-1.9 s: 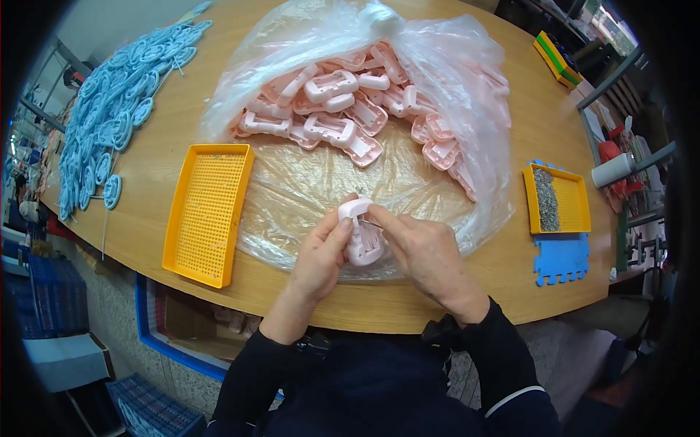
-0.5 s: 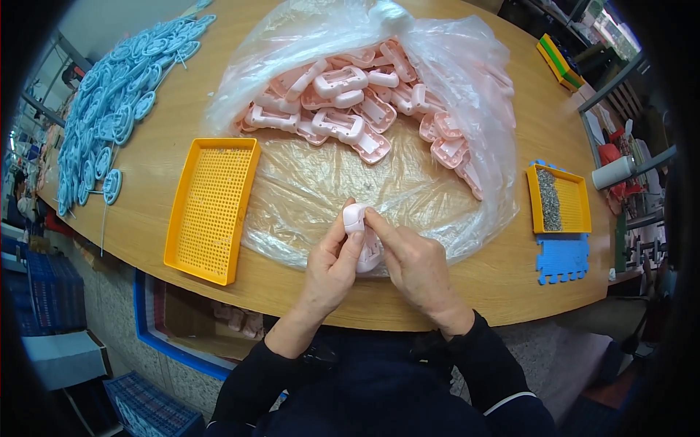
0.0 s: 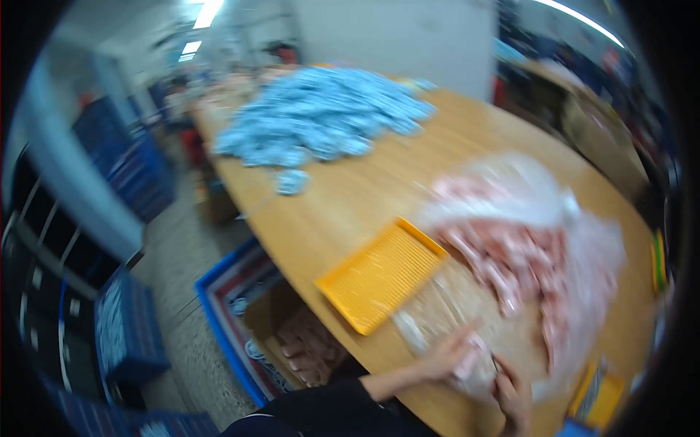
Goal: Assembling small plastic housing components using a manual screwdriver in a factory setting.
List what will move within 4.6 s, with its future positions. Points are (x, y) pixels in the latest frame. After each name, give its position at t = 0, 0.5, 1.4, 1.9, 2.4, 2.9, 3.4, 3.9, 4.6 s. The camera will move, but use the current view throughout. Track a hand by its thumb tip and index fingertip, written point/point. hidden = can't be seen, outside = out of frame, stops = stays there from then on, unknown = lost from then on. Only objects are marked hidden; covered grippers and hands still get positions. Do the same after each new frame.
pink plastic battery housing: (470, 358) (461, 346) (420, 374) (410, 363) (427, 361) (413, 381) (418, 386) (428, 382) (442, 377)
small screwdriver: (499, 367) (480, 367) (452, 368) (439, 362) (451, 366) (438, 382) hidden hidden (471, 363)
left hand: (470, 346)/(477, 321) (465, 356)/(463, 355) (431, 383)/(442, 368) (419, 367)/(423, 364) (434, 373)/(439, 367) (417, 394)/(418, 389) (417, 371)/(429, 354) unknown
right hand: (497, 378)/(491, 364) (482, 375)/(473, 357) (440, 378)/(439, 373) (427, 371)/(423, 366) (440, 373)/(439, 371) (429, 391)/(425, 386) (461, 381)/(459, 378) (640, 343)/(636, 337) (468, 368)/(468, 362)

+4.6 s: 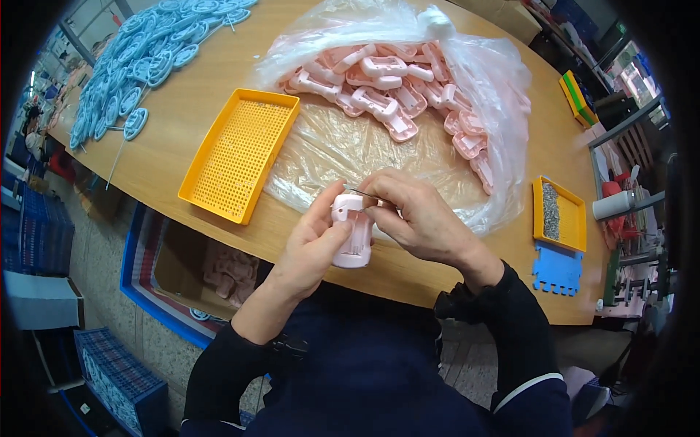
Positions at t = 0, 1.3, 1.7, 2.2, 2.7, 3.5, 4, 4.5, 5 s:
pink plastic battery housing: (351, 231) (359, 234) (353, 230) (356, 231) (371, 237) (363, 231) (363, 235) (365, 236) (385, 245)
small screwdriver: (377, 200) (380, 211) (374, 229) (380, 233) (392, 208) hidden hidden hidden (402, 220)
left hand: (347, 222)/(346, 186) (350, 222)/(352, 196) (341, 219)/(343, 189) (344, 220)/(353, 192) (367, 236)/(361, 189) (355, 221)/(371, 208) (357, 226)/(371, 210) (361, 228)/(365, 206) (383, 243)/(379, 207)
right hand: (375, 207)/(373, 200) (378, 219)/(373, 207) (379, 228)/(372, 211) (380, 234)/(377, 213) (389, 219)/(388, 207) (402, 229)/(386, 212) (407, 230)/(385, 213) (396, 223)/(387, 215) (399, 230)/(392, 209)

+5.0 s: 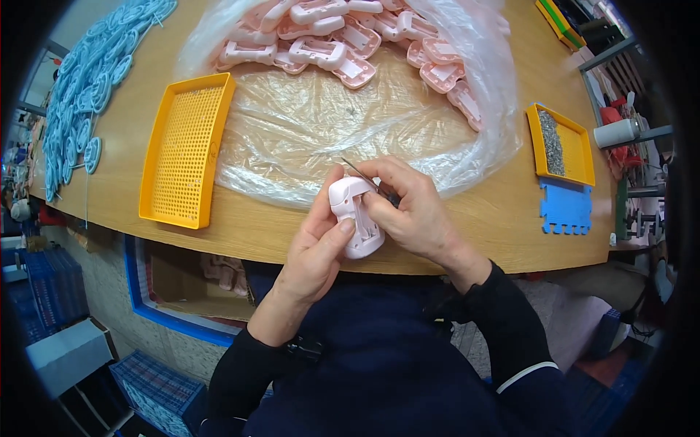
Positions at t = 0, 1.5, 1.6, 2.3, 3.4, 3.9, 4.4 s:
pink plastic battery housing: (357, 217) (307, 173) (312, 172) (322, 171) (342, 172) (326, 193) (337, 201)
small screwdriver: (372, 184) (361, 118) (357, 124) (351, 179) (371, 171) (356, 161) (355, 167)
small metal battery contact: hidden (348, 136) (346, 143) (331, 172) hidden hidden hidden
left hand: (351, 217)/(343, 172) (306, 180)/(319, 157) (312, 175)/(325, 154) (325, 178)/(330, 174) (348, 197)/(347, 194) (326, 199)/(323, 162) (330, 208)/(319, 161)
right hand: (370, 197)/(357, 172) (353, 137)/(348, 129) (350, 144)/(345, 136) (348, 186)/(340, 167) (368, 187)/(366, 184) (356, 177)/(361, 172) (355, 179)/(356, 168)

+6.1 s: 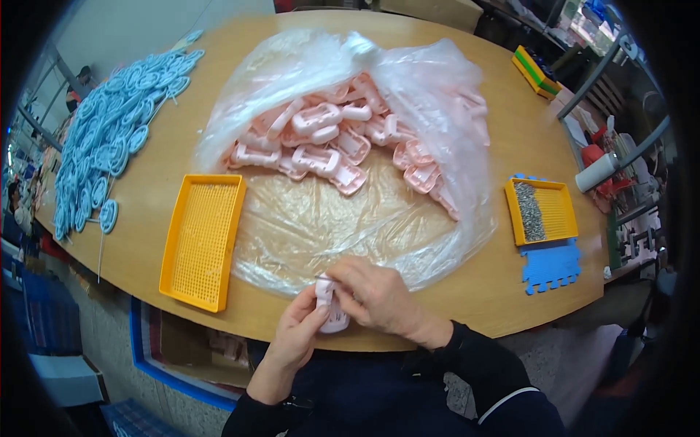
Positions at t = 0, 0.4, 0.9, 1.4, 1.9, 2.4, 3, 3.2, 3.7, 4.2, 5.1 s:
pink plastic battery housing: (330, 304) (285, 345) hidden hidden hidden hidden hidden hidden hidden hidden hidden
small screwdriver: (334, 281) (368, 253) (405, 222) (401, 224) (406, 223) (410, 222) (410, 222) (410, 222) (410, 222) (410, 222) hidden
pink plastic battery housing: (316, 118) (316, 118) (316, 118) (316, 118) (316, 118) (316, 118) (316, 118) (316, 118) (316, 118) (358, 154) hidden
left hand: (326, 304)/(333, 283) (278, 348)/(288, 334) (282, 359)/(269, 337) (291, 337)/(269, 318) (226, 354)/(233, 345) (170, 180)/(170, 176) (169, 181)/(170, 179) (194, 213)/(186, 209) (281, 113)/(270, 100) (326, 164)/(308, 122) (455, 158)/(467, 140)
right hand: (340, 291)/(334, 272) (360, 284)/(349, 263) (414, 229)/(411, 201) (403, 240)/(402, 208) (376, 246)/(374, 224) (355, 244)/(349, 235) (354, 247)/(346, 242) (339, 253)/(336, 244) (334, 269)/(331, 258) (349, 243)/(344, 232) (457, 177)/(457, 145)

